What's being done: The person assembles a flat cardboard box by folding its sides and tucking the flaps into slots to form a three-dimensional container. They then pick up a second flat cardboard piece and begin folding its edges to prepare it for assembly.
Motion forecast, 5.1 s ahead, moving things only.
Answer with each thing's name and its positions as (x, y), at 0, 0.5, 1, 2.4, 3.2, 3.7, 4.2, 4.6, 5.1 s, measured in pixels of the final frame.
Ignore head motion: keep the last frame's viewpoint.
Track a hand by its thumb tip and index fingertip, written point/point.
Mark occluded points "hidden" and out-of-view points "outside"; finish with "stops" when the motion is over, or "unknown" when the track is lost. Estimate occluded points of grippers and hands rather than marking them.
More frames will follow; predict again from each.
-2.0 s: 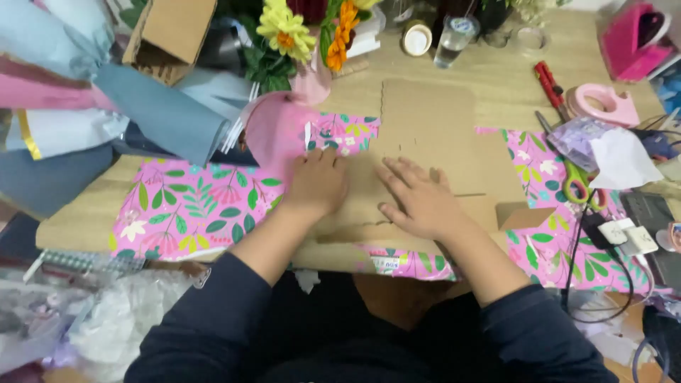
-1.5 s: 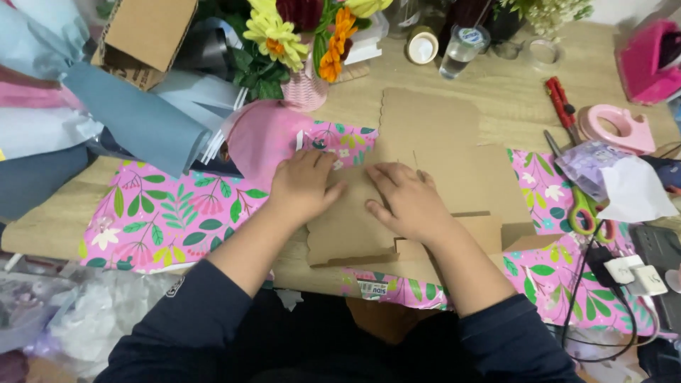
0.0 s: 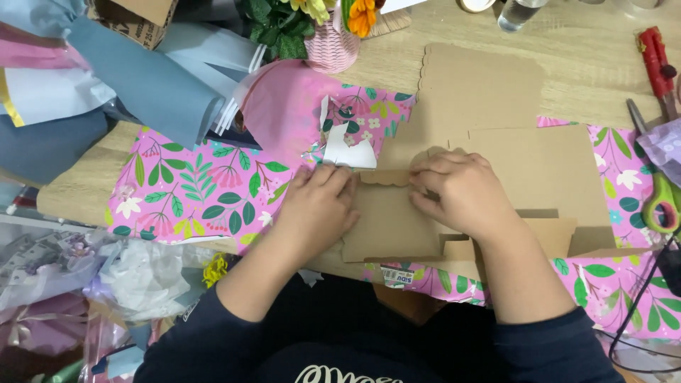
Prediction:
brown cardboard box blank with scalloped flaps: (463, 196) (455, 197) (460, 195) (471, 191) (475, 201) (474, 205) (476, 212) (478, 216) (470, 220)
left hand: (356, 213)/(352, 181) (367, 210)/(369, 180) (375, 212)/(378, 184) (420, 179)/(417, 178) (445, 184)/(440, 181) (439, 192)/(436, 192) (457, 238)/(447, 218) (405, 262)/(416, 269) (377, 248)/(393, 245)
right hand: (414, 191)/(419, 186) (409, 196)/(405, 186) (461, 170)/(460, 139) (437, 200)/(445, 192) (497, 146)/(485, 130) (525, 174)/(511, 165) (513, 207)/(507, 206) (656, 239)/(657, 198) (614, 281)/(604, 265)

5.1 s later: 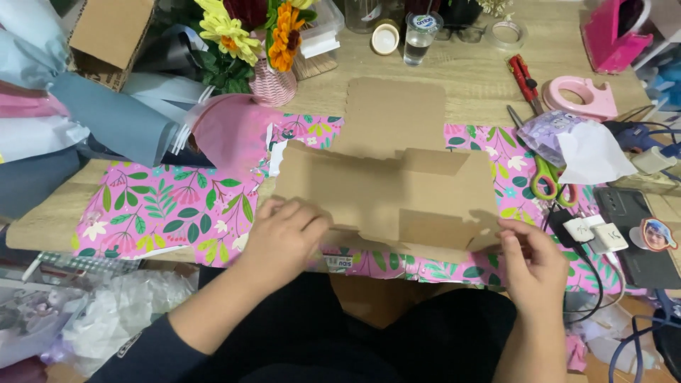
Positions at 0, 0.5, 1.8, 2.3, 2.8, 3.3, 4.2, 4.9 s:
brown cardboard box blank with scalloped flaps: (388, 198) (359, 206) (363, 196) (385, 187) (378, 199) (367, 196) (366, 195) (356, 174)
left hand: (314, 228)/(326, 224) (306, 228)/(310, 209) (399, 263)/(409, 256) (381, 268)/(382, 251) (377, 291)/(379, 245) (376, 289)/(352, 233) (351, 261)/(321, 244) (364, 266)/(351, 224)
right hand: (509, 234)/(502, 223) (483, 228)/(484, 210) (466, 242)/(449, 228) (456, 278)/(455, 248) (456, 261)/(459, 257) (468, 243)/(467, 243) (456, 257)/(461, 257) (439, 213)/(453, 215)

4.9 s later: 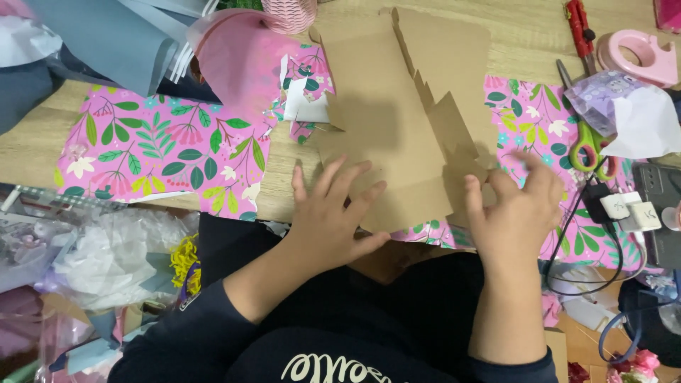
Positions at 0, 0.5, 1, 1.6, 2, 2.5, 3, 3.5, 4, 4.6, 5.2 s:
brown cardboard box blank with scalloped flaps: (388, 128) (383, 116) (389, 114) (397, 134) (409, 140) (407, 129) (413, 129) (414, 133) (418, 129) (422, 129) (423, 126)
left hand: (390, 231)/(381, 185) (374, 203)/(352, 139) (365, 182)/(333, 130) (374, 203)/(356, 147) (379, 166)/(352, 159) (418, 220)/(431, 193) (423, 210)/(424, 192) (424, 214)/(420, 205) (420, 213)/(416, 200) stops
right hand: (474, 180)/(489, 183) (455, 170)/(473, 196) (461, 146)/(475, 167) (443, 200)/(441, 184) (416, 235)/(455, 194) (446, 213)/(450, 190) (451, 214)/(464, 202) (435, 211)/(445, 219) (433, 211)/(440, 216) (427, 214)/(436, 215) (422, 211)/(428, 208)

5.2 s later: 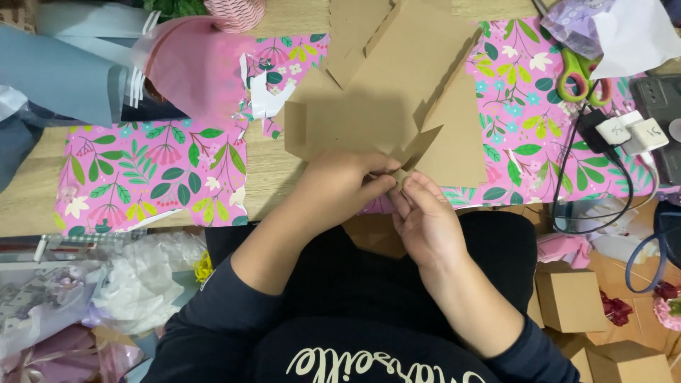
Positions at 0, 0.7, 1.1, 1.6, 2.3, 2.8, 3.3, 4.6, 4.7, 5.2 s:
brown cardboard box blank with scalloped flaps: (383, 94) (385, 89) (384, 85) (381, 94) (382, 96) (390, 88) (400, 90) (386, 83) stops
left hand: (393, 178)/(393, 171) (397, 180)/(405, 169) (399, 181)/(407, 159) (387, 189)/(394, 167) (404, 179)/(405, 178) (323, 158)/(299, 118) (347, 154)/(331, 162) (369, 153)/(380, 156) (369, 152)/(379, 156) (378, 158)/(383, 166)
right hand: (404, 180)/(410, 176) (402, 172)/(402, 164) (395, 209)/(406, 165) (370, 220)/(398, 180) (399, 193)/(421, 157) (471, 170)/(460, 144) (383, 140)/(391, 157) (393, 151)/(392, 159) (397, 151)/(397, 163) (404, 157)/(402, 171)

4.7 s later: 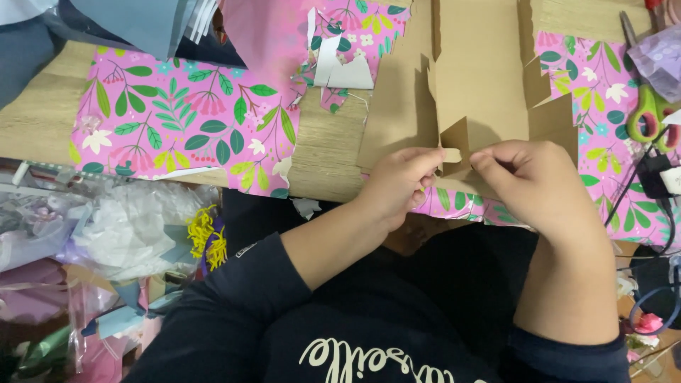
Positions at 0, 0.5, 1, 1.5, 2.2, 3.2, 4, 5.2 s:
brown cardboard box blank with scalloped flaps: (484, 83) (484, 87) (479, 91) (475, 91) (471, 87) (470, 86) (480, 85) (481, 80)
left hand: (444, 152)/(450, 158) (454, 160)/(454, 169) (447, 162)/(440, 179) (442, 168)/(421, 177) (441, 160)/(424, 176) (429, 166)/(422, 174) (444, 160)/(422, 165) (431, 143)/(427, 158)
right hand: (481, 158)/(471, 170) (482, 166)/(475, 179) (469, 169)/(465, 178) (450, 176)/(442, 179) (453, 172)/(454, 185) (446, 175)/(445, 183) (449, 172)/(450, 175) (425, 181)/(430, 190)

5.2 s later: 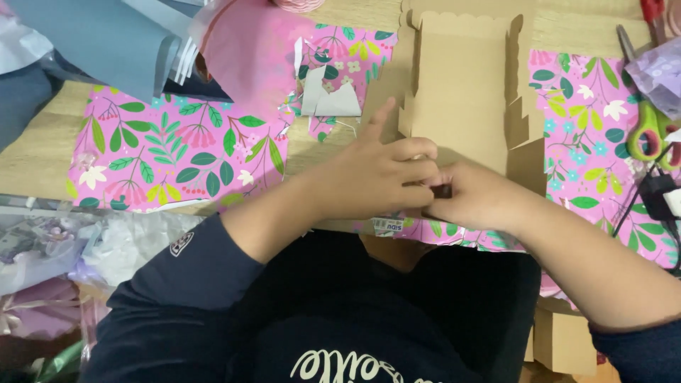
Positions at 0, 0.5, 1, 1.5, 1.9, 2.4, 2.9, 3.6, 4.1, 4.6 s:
brown cardboard box blank with scalloped flaps: (464, 112) (468, 136) (453, 137) (477, 131) (454, 131) (469, 140) (452, 136) (450, 150) (483, 140) (475, 142)
left hand: (417, 175)/(411, 191) (343, 162)/(360, 166) (413, 214)/(410, 210) (405, 212)/(422, 217) (423, 207)/(437, 194) (409, 211)/(435, 203) (429, 219)/(425, 199) (368, 107)/(378, 113) (403, 127)/(399, 114) (366, 132)/(382, 128)
right hand: (413, 210)/(418, 219) (536, 144)/(520, 139) (496, 184)/(503, 166) (514, 187)/(513, 216) (457, 213)/(460, 222) (499, 197)/(486, 186) (467, 95)/(456, 71) (467, 112)/(468, 102) (428, 105)/(423, 109) (574, 211)/(569, 204)

